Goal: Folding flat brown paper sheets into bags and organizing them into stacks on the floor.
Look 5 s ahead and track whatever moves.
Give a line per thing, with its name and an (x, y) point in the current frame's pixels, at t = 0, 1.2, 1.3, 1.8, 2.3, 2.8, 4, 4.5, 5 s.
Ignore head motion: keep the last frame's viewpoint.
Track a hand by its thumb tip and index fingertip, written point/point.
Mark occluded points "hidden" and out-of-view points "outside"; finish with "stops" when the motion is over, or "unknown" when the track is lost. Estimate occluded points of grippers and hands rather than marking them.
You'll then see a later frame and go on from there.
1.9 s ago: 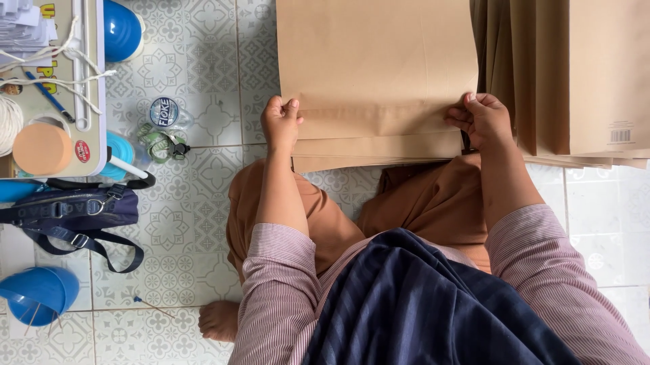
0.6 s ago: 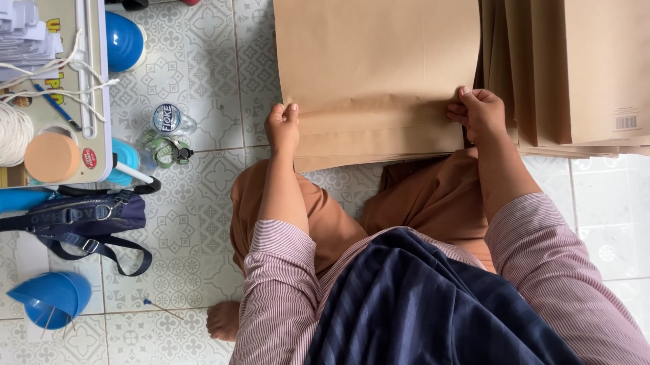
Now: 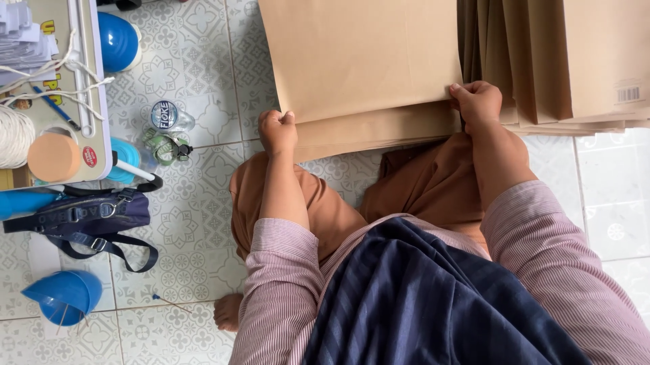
brown paper bag: (364, 43) (361, 60) (360, 61) (360, 68) (357, 69) (360, 65) (368, 46) (361, 71) (371, 74)
left hand: (292, 115)/(285, 121) (324, 114)/(318, 117) (342, 116)/(319, 113) (372, 115)/(360, 95) (330, 113)/(294, 97) (354, 117)/(346, 97) (320, 85)/(323, 78) (279, 108)/(272, 105) (295, 123)/(286, 117)
right hand: (457, 83)/(460, 93) (426, 101)/(422, 97) (411, 105)/(425, 100) (381, 115)/(404, 89) (402, 110)/(420, 84) (414, 104)/(427, 85) (478, 19)/outside (450, 118)/(461, 94) (454, 108)/(464, 104)

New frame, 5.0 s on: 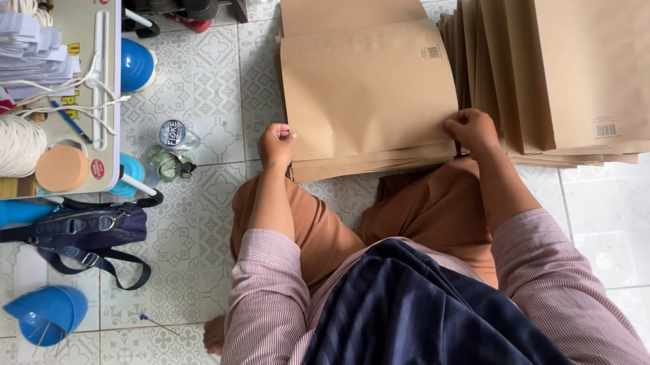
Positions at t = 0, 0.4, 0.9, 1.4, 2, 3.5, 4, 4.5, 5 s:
brown paper bag: (370, 91) (367, 88) (369, 84) (367, 80) (367, 76) (361, 82) stops
left hand: (296, 136)/(288, 130) (296, 135)/(289, 130) (290, 130)/(285, 124) (292, 133)/(286, 126) (281, 122)/(283, 126) (288, 134)/(286, 138) (335, 119)/(331, 105) (375, 121)/(366, 96) (387, 126)/(378, 104)
right hand: (447, 124)/(457, 121) (450, 122)/(453, 123) (447, 119)/(452, 116) (441, 120)/(448, 120) (452, 105)/(452, 113) (434, 119)/(444, 128) (433, 122)/(444, 129) (432, 121)/(443, 125) (431, 122)/(447, 108)

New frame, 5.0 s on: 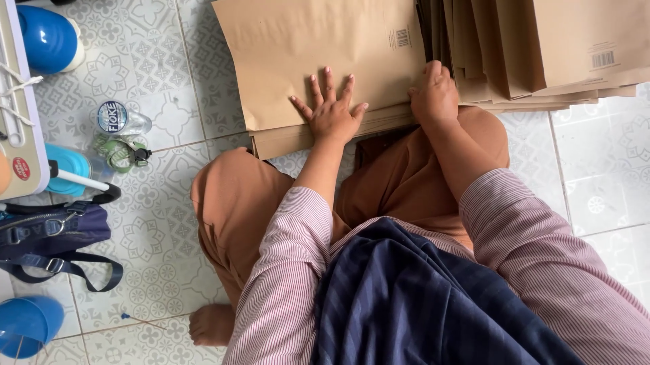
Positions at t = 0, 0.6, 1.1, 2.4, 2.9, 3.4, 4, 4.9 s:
brown paper bag: (325, 55) (325, 57) (319, 61) (315, 55) (315, 52) (313, 62) (320, 67) (300, 99)
left hand: (362, 103)/(350, 77) (363, 106)/(349, 78) (319, 105)/(304, 85) (337, 115)/(318, 88) (338, 114)/(320, 88) (337, 114)/(318, 89) (332, 114)/(319, 96) (294, 149)/(265, 141)
right hand: (412, 90)/(428, 73) (369, 100)/(392, 70) (379, 91)/(407, 66) (297, 46)/(299, 16) (295, 38)/(300, 7) (356, 25)/(386, 3) (368, 128)/(361, 96) (370, 89)/(375, 66)

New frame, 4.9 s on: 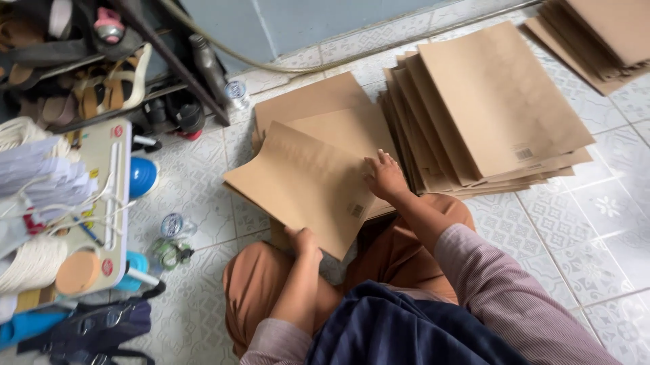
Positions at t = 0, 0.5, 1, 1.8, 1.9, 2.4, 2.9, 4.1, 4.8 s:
brown paper bag: (307, 185) (325, 111) (538, 59) (504, 99) stops
brown paper bag: (345, 134) (345, 134) (345, 134) (345, 134) (345, 134) (345, 134) (345, 134) (343, 158) (344, 160)
left hand: (306, 227)/(283, 221) (319, 191)/(307, 182) (468, 144)/(441, 118) (477, 151)/(451, 124) (477, 150)/(451, 122) (382, 160)/(355, 134) (284, 201)/(268, 196) (285, 202)/(277, 198) (283, 202)/(277, 200)
right hand: (365, 176)/(367, 160) (421, 158)/(425, 146) (627, 124)/(644, 110) (552, 139)/(572, 133) (555, 137)/(575, 133) (562, 131)/(584, 125) (406, 131)/(404, 119) (384, 187)/(391, 170) (385, 187)/(391, 171)

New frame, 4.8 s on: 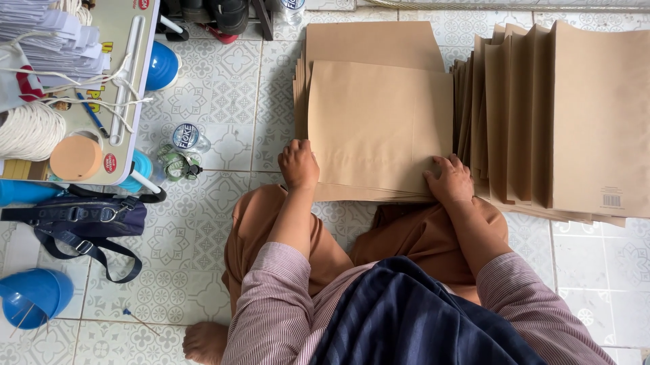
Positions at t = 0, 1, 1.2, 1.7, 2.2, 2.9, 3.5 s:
brown paper bag: (381, 128) (381, 125) (382, 126) (383, 116) (386, 101) (379, 117) (382, 131)
left hand: (312, 155)/(306, 150) (306, 153)/(304, 146) (307, 151)/(304, 144) (308, 152)/(302, 144) (303, 150)/(291, 144) (301, 153)/(291, 142) (302, 155)/(295, 133)
right hand: (425, 174)/(436, 159) (425, 173)/(440, 156) (426, 174)/(439, 157) (429, 173)/(453, 147) (430, 168)/(463, 148) (444, 158)/(453, 158) (446, 160)/(447, 157)

